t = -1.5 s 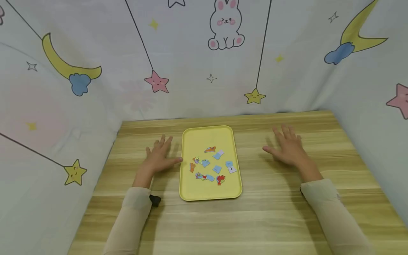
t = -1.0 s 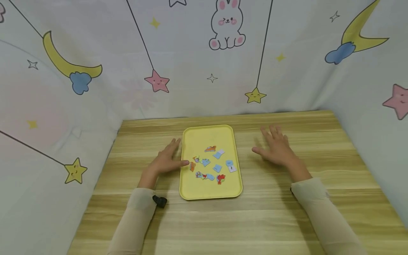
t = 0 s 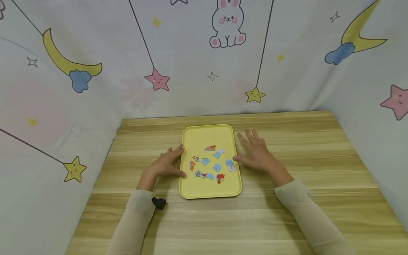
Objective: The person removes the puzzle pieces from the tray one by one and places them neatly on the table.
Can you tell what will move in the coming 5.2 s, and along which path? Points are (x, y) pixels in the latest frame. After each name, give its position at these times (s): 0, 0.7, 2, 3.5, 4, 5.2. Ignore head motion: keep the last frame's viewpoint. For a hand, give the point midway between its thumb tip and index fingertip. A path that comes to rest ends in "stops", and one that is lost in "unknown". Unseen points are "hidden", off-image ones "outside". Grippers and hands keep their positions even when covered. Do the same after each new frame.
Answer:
blue and white puzzle piece with a dark mark: (230, 166) (230, 166) (230, 166) (244, 157) (250, 155) (263, 150)
right hand: (232, 145) (228, 155) (224, 166) (238, 157) (245, 154) (257, 151)

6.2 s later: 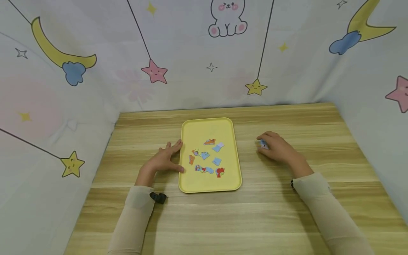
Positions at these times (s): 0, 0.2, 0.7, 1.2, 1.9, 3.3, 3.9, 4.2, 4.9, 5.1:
blue and pale pink puzzle piece: (219, 147) (219, 147) (219, 147) (219, 147) (219, 147) (220, 147) (224, 147) (227, 146) (240, 143) (245, 142)
right hand: (253, 143) (247, 143) (235, 141) (222, 142) (213, 145) (215, 146) (220, 146) (223, 145) (236, 141) (241, 140)

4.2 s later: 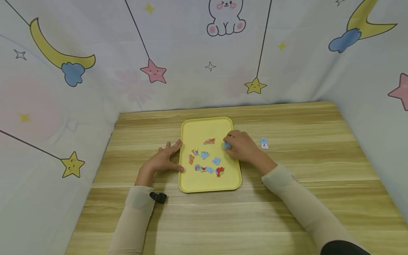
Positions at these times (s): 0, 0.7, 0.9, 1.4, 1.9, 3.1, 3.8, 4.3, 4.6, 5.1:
blue and pale pink puzzle piece: (227, 145) (240, 142) (245, 141) (259, 140) (265, 140) (274, 144) stops
right hand: (222, 144) (235, 141) (240, 140) (253, 139) (259, 139) (267, 143) (267, 142) (260, 138) (256, 137) (247, 136)

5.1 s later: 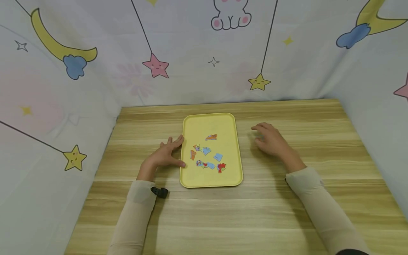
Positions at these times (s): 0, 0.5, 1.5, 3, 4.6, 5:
right hand: (250, 133) (241, 134) (223, 137) (209, 139) stops

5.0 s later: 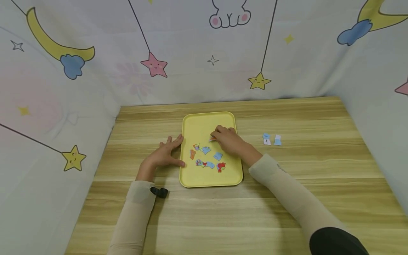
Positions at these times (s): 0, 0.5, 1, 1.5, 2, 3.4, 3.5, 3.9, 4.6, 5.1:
orange puzzle piece with a striped edge: (213, 139) (216, 139) (220, 137) (225, 136) (232, 135) (252, 136) (254, 136) (265, 135) (277, 136) (285, 137)
right hand: (209, 137) (213, 137) (218, 136) (222, 135) (229, 135) (249, 135) (251, 135) (261, 136) (272, 137) (281, 141)

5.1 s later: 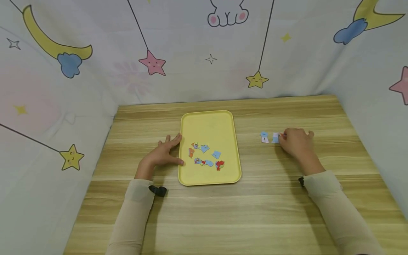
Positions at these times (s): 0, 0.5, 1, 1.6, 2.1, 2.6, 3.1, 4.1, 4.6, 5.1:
right hand: (279, 139) (283, 140) (281, 134) (263, 129) (247, 130) (235, 134) (224, 137) (213, 139) (207, 142) (202, 144)

